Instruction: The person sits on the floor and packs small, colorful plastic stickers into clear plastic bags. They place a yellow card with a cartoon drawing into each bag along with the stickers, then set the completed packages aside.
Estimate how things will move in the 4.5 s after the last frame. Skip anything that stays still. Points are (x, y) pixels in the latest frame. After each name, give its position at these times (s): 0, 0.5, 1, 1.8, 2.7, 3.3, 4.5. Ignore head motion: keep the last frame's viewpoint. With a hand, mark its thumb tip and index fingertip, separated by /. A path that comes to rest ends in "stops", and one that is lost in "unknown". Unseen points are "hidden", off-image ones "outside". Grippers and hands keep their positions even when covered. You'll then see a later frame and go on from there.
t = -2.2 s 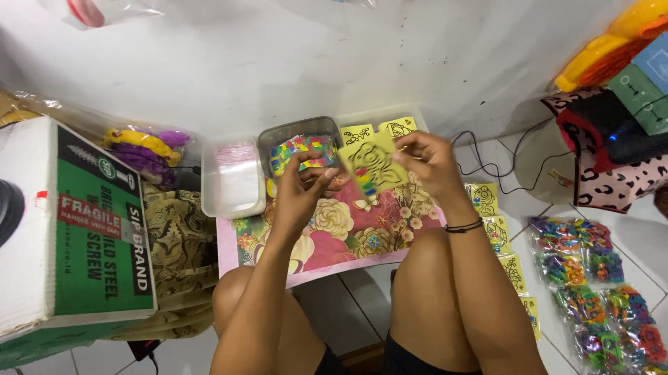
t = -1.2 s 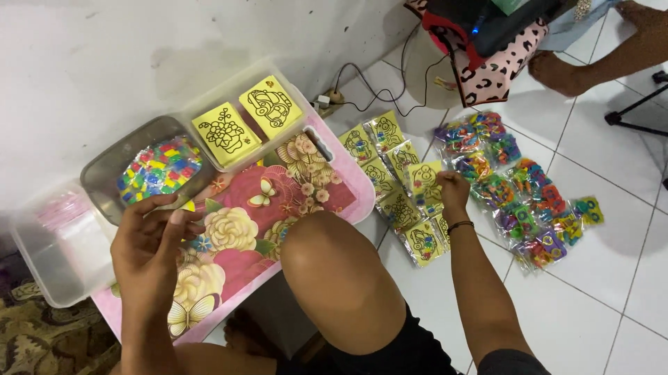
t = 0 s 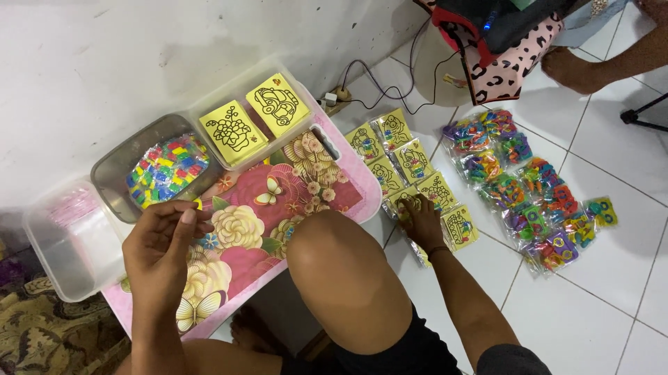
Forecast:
clear plastic bag: hidden hidden hidden hidden (97, 239) (39, 242) (138, 214)
left hand: (191, 215)/(191, 207) (189, 214)/(192, 209) (185, 213)/(188, 208) (150, 246)/(151, 233) (183, 269)/(187, 267) (148, 249)/(154, 248) (136, 234)/(148, 243)
right hand: (404, 222)/(404, 200) (397, 224)/(405, 202) (399, 219)/(408, 200) (214, 159)/(191, 144) (121, 245)/(122, 228) (42, 228)/(34, 222) (162, 198)/(145, 184)

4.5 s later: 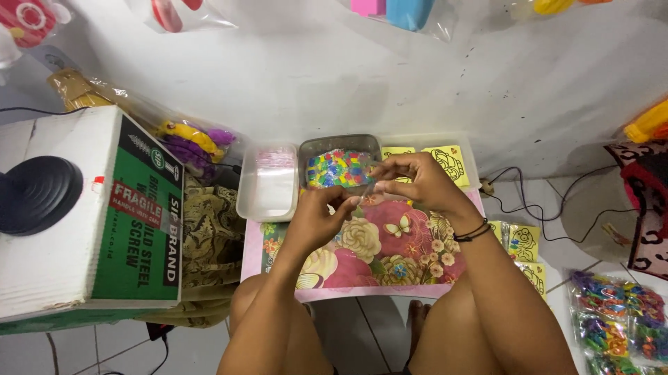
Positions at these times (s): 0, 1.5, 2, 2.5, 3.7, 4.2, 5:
yellow card with car drawing: (448, 165) (448, 165) (448, 165) (448, 165) (448, 165) (438, 165) (405, 146)
clear plastic bag: (362, 190) (383, 167) (385, 168) (375, 177) (359, 158) stops
right hand: (380, 188)/(375, 174) (395, 168)/(391, 163) (395, 168)/(394, 160) (393, 168)/(388, 163) (432, 188)/(435, 157) (439, 176)/(438, 166) (428, 146)/(422, 136)

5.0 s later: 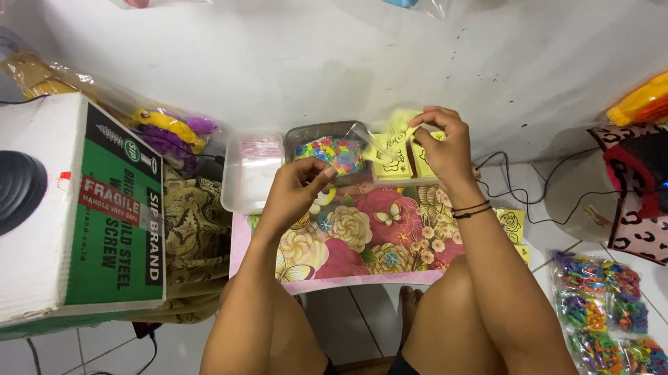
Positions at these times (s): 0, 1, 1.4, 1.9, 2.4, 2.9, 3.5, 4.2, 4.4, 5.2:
yellow card with car drawing: (395, 135) (364, 126) (353, 138) (342, 158) (308, 175) (303, 186) (292, 198) (306, 156) (300, 156) (307, 165)
clear plastic bag: (348, 149) (341, 154) (340, 156) (350, 161) (349, 163) (349, 171) (345, 183) (358, 147) (351, 149) (343, 159)
left hand: (331, 173)/(333, 176) (329, 173)/(328, 177) (326, 170)/(332, 176) (340, 180)/(342, 184) (337, 177)/(341, 181) (335, 173)/(339, 178) (332, 171)/(337, 175) (316, 158)/(322, 154) (321, 162)/(323, 149) (308, 166)/(312, 154)
right hand: (418, 135)/(411, 125) (414, 134)/(424, 105) (411, 131)/(414, 109) (397, 138)/(396, 122) (387, 150)/(384, 140) (388, 143)/(373, 148) (372, 159)/(366, 168) (384, 139)/(391, 133) (382, 141)/(388, 136) (388, 141)/(403, 115)

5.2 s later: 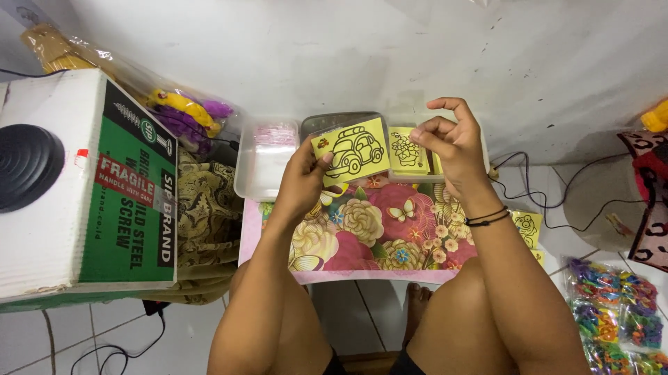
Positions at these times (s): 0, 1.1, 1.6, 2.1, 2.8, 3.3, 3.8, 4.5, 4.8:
yellow card with car drawing: (351, 152) (316, 126) (313, 130) (318, 134) (329, 140) (338, 154) (347, 161) (364, 173) (357, 172)
clear plastic bag: (365, 148) (327, 115) (324, 120) (329, 126) (342, 134) (353, 150) (360, 160) (378, 171) (372, 171)
small packet of colorful stickers: hidden hidden hidden hidden (392, 119) (396, 139) (370, 157) (361, 164) (359, 163)
left hand: (328, 153)/(332, 140) (291, 140)/(294, 125) (289, 143)/(291, 131) (292, 143)/(295, 130) (301, 145)/(307, 134) (305, 144)/(317, 137) (315, 149)/(326, 139) (349, 174)/(346, 152) (343, 170)/(339, 149)
right hand: (415, 132)/(433, 106) (408, 133)/(405, 121) (349, 169)/(356, 164) (340, 167)/(353, 171) (398, 129)/(400, 115) (413, 135)/(404, 131) (386, 145)/(403, 124) (370, 162)/(382, 167) (378, 152)/(376, 159)

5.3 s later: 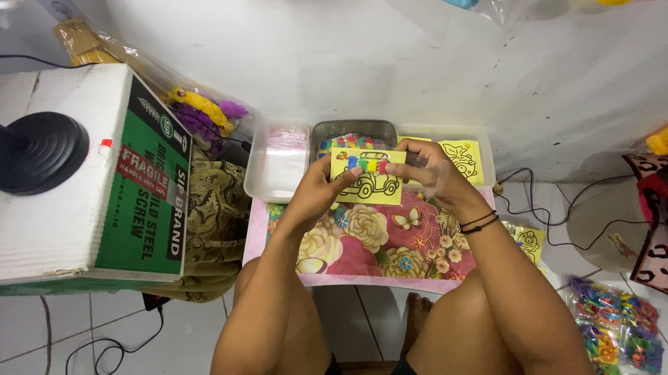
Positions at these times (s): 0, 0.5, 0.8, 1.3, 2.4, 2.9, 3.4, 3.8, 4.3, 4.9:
yellow card with car drawing: (367, 176) (371, 178) (372, 178) (359, 168) (328, 145) (332, 147) (332, 145) (341, 151) (356, 162) (308, 138)
clear plastic bag: (382, 176) (386, 178) (386, 178) (375, 167) (341, 138) (345, 141) (345, 138) (356, 145) (371, 158) (319, 128)
small packet of colorful stickers: (368, 166) (362, 164) (362, 165) (346, 152) (310, 137) (313, 138) (312, 138) (321, 140) (338, 149) (287, 134)
left hand: (356, 171)/(355, 164) (349, 170)/(352, 172) (351, 170)/(357, 172) (334, 153)/(346, 156) (297, 139)/(314, 143) (298, 142)/(313, 146) (301, 139)/(316, 144) (309, 140)/(324, 144) (327, 146)/(341, 150) (285, 138)/(292, 139)
right hand: (385, 172)/(391, 167) (382, 168)/(391, 167) (386, 169)/(388, 165) (390, 150)/(389, 147) (336, 220)/(335, 219) (332, 199)/(332, 202) (381, 153)/(376, 154) (430, 131)/(426, 126) (387, 165)/(389, 153) (408, 144)/(409, 142)

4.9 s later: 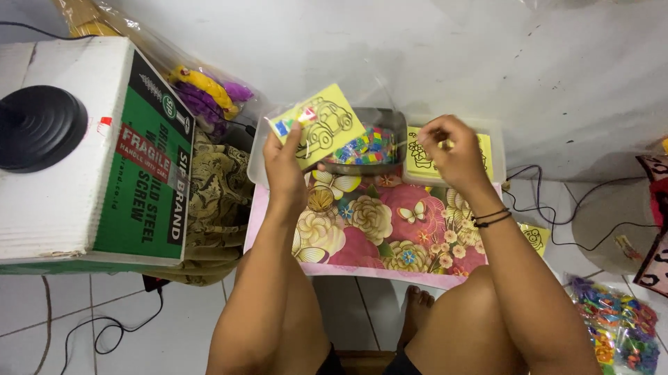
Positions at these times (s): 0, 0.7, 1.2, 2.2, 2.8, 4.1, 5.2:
yellow card with car drawing: (317, 126) (329, 130) (330, 130) (333, 131) (347, 141) (372, 159) (366, 156)
clear plastic bag: (329, 116) (341, 122) (343, 123) (346, 124) (362, 136) (386, 158) (382, 154)
small packet of colorful stickers: (295, 121) (307, 123) (308, 124) (312, 123) (327, 128) (355, 144) (350, 143)
left hand: (293, 125)/(300, 126) (305, 125)/(314, 126) (307, 126)/(315, 128) (309, 127)/(316, 127) (321, 129)/(328, 131) (365, 163)/(358, 151) (365, 156)/(354, 147)
right hand: (421, 137)/(422, 135) (362, 190)/(365, 190) (362, 187)/(364, 189) (369, 179)/(369, 175) (437, 131)/(438, 127) (425, 139)/(406, 146) (457, 121)/(395, 149)

